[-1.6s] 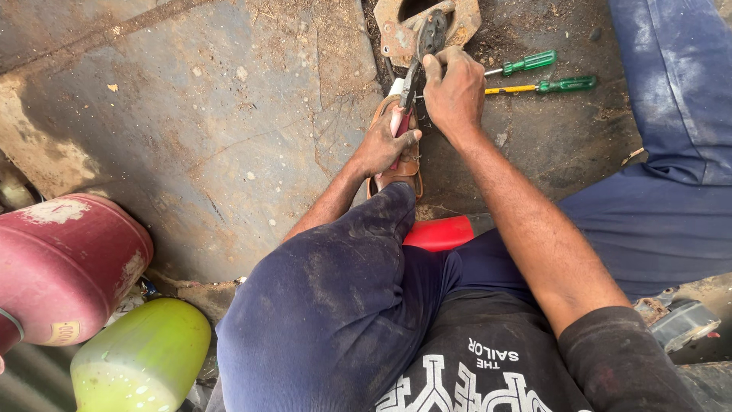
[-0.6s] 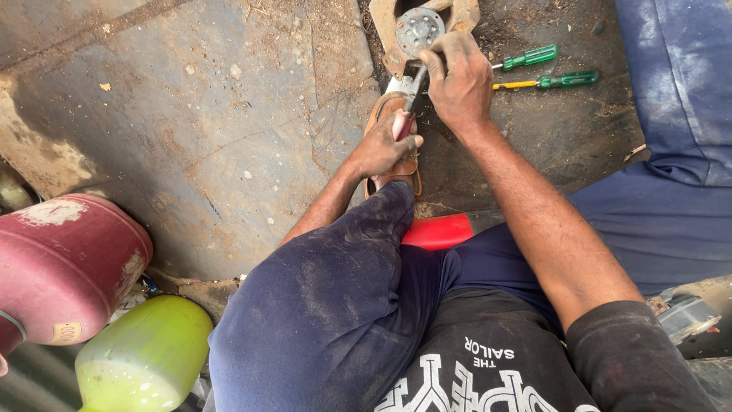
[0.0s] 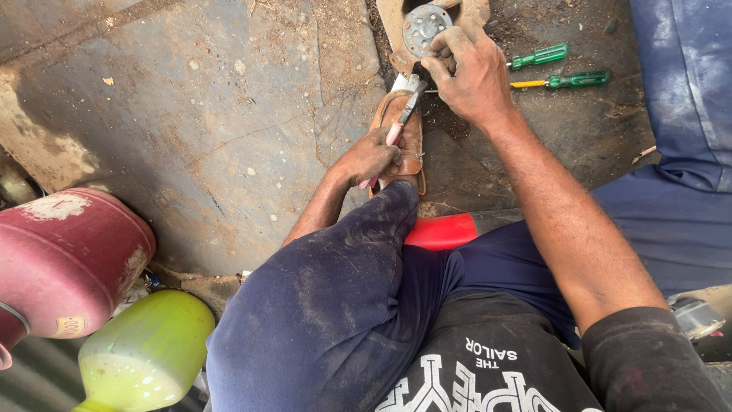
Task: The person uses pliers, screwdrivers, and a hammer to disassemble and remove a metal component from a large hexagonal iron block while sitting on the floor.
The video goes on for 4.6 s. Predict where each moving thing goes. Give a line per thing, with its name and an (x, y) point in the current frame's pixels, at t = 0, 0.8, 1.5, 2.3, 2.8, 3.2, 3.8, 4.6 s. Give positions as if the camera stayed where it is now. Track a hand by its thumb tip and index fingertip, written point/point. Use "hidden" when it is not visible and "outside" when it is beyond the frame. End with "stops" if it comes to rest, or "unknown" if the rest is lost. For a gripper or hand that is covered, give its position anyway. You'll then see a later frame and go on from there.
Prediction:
pliers with red and pink handles: (397, 128) (356, 130) (358, 120) (416, 116) (416, 114) (417, 114) (414, 114) (414, 93)
round grey metal component: (427, 30) (440, 34) (437, 42) (448, 41) (442, 41) (439, 43) (442, 42) (443, 33)
left hand: (398, 156)/(400, 147) (354, 153)/(354, 150) (359, 149)/(357, 148) (410, 150)/(408, 145) (411, 146)/(408, 145) (414, 149)/(409, 144) (418, 148)/(401, 142) (410, 129)/(404, 90)
right hand: (430, 61)/(439, 53) (396, 89)/(400, 76) (415, 70)/(458, 9) (440, 73)/(456, 19) (441, 70)/(449, 22) (442, 70)/(448, 25) (442, 72)/(449, 29) (452, 55)/(454, 22)

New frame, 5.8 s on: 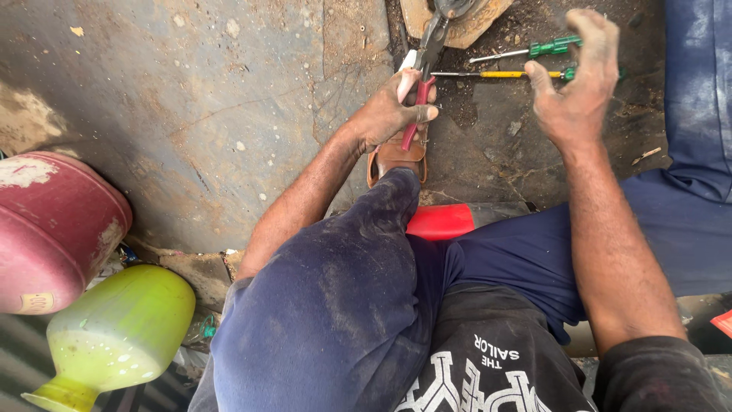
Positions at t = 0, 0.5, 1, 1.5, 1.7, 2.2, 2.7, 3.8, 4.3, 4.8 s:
pliers with red and pink handles: (420, 76) (402, 67) (405, 66) (400, 63) (400, 64) (401, 67) (402, 66) (407, 57) (398, 101) (434, 80)
round grey metal component: (454, 5) (450, 8) (456, 7) (447, 3) (448, 4) (449, 7) (449, 5) outside (425, 52) (469, 29)
long screwdriver with yellow shaft and green handle: (515, 74) (515, 74) (517, 82) (546, 125) (577, 140) (523, 144) (518, 146) (473, 165) (357, 229) (463, 178)
short green-handled screwdriver: (532, 50) (524, 52) (549, 57) stops
left hand: (434, 114)/(427, 91) (411, 104)/(402, 95) (416, 101)/(403, 96) (413, 94)/(399, 94) (412, 96)/(398, 95) (409, 98)/(397, 94) (408, 98)/(397, 88) (412, 101)/(400, 96) (415, 130)/(411, 122) (447, 104)/(445, 100)
right hand: (531, 67)/(574, 20) (555, 78)/(569, 63) (525, 90)/(543, 73) (591, 168)/(595, 119) (615, 221)/(612, 167) (541, 190)/(543, 153) (546, 179)/(549, 149) (511, 197)/(514, 166) (395, 119)/(385, 86) unknown

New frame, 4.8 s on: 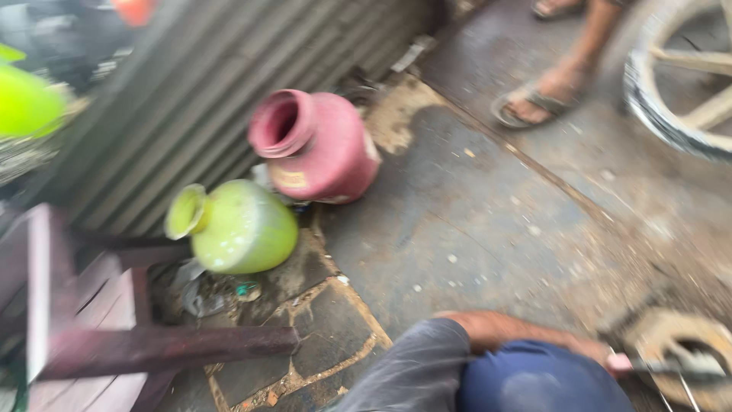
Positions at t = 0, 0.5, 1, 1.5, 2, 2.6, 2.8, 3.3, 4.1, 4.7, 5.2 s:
pliers with red and pink handles: (635, 365) (649, 363) (648, 362) (647, 363) (649, 365) (647, 366) (654, 365) (644, 366) (638, 365) (634, 356) (611, 377)
round grey metal component: (700, 368) outside outside outside outside outside outside outside (728, 366) (709, 350) (681, 379)
left hand: (632, 389)/(626, 385) (633, 393)/(624, 377) (626, 392)/(620, 372) (624, 394)/(619, 371) (624, 394)/(619, 373) (625, 393)/(621, 372) (628, 391)/(626, 371) (628, 390)/(620, 376) (622, 389)/(615, 374) (613, 375)/(607, 365) (606, 390)/(595, 377)

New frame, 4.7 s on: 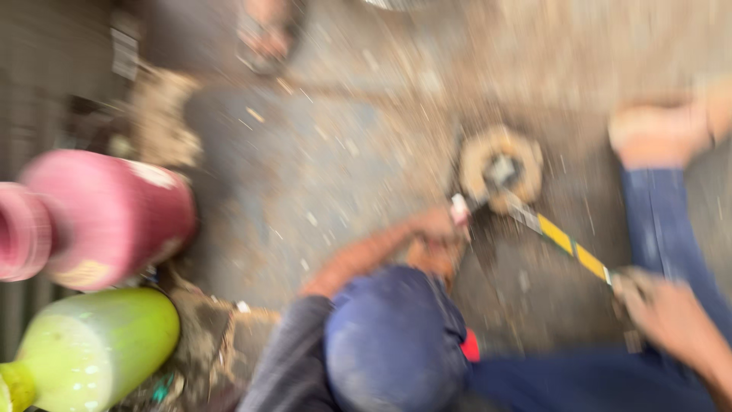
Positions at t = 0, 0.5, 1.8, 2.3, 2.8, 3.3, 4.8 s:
pliers with red and pink handles: (465, 207) (463, 230) (462, 213) stops
round grey metal component: (501, 173) (499, 202) (502, 176) stops
long screwdriver with yellow shaft and green handle: (568, 244) (542, 253) (581, 232) (572, 226) (566, 226) (562, 223) (544, 281)
right hand: (614, 282)/(617, 288) (535, 248)/(537, 236) (590, 246)/(599, 243) (584, 245)/(591, 235) (580, 246)/(585, 237) (576, 243)/(581, 235) (498, 199)/(501, 202)

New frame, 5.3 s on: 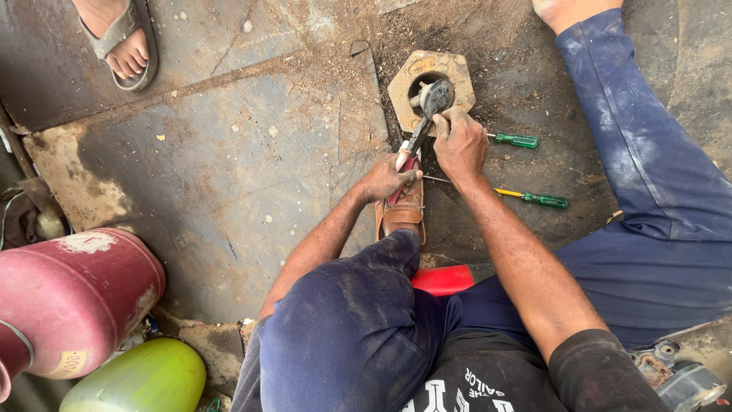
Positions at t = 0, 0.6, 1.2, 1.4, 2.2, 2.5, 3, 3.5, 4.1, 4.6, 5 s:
pliers with red and pink handles: (408, 153) (411, 157) (409, 158) (408, 157) (404, 164) (407, 165) (433, 157) (424, 155) (423, 162) (426, 159) (409, 163)
round grey metal component: (437, 97) (434, 95) (433, 99) (420, 100) (410, 130) (415, 131) (446, 100) stops
left hand: (420, 173)/(412, 175) (415, 179)/(415, 165) (413, 180)/(415, 167) (416, 185)/(419, 175) (419, 184)/(421, 182) (422, 183)/(422, 181) (427, 173)/(431, 167) (426, 174)/(431, 166) (427, 175)/(432, 166) (427, 175)/(434, 167) (408, 183)/(418, 170)
right hand: (436, 115)/(444, 119) (435, 121)/(444, 120) (435, 123)/(441, 118) (434, 133)/(437, 121) (424, 134)/(432, 137) (422, 135)/(429, 130) (447, 120)/(460, 113) (451, 118)/(457, 114) (435, 130)/(437, 124) (444, 116)/(446, 110) (468, 114)/(472, 99)

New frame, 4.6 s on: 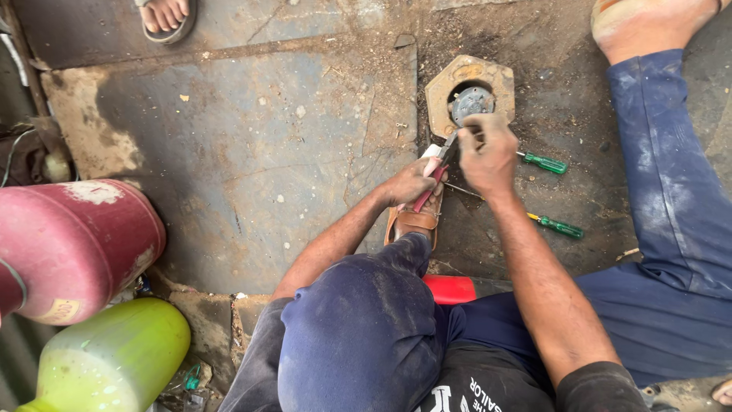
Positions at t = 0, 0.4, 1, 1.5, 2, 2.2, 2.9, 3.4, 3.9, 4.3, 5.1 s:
pliers with red and pink handles: (436, 168) (419, 170) (395, 171) (405, 184) (417, 186) (417, 184) stops
round grey metal component: (472, 106) (472, 106) (475, 119) (488, 116) (497, 119) (499, 120) (492, 117) (491, 118) (490, 117) (495, 119) (502, 121)
left hand: (434, 185)/(442, 177) (414, 190)/(426, 179) (393, 187)/(406, 182) (399, 202)/(409, 192) (414, 195)/(428, 191) stops
right hand: (463, 130)/(467, 124) (488, 132)/(495, 118) (462, 147)/(486, 98) (470, 138)/(505, 96) (497, 142)/(505, 103) (498, 145)/(506, 101) (474, 150)/(505, 97) (472, 152)/(506, 98) (471, 152)/(505, 98) (471, 143)/(506, 98) (482, 138)/(515, 113)

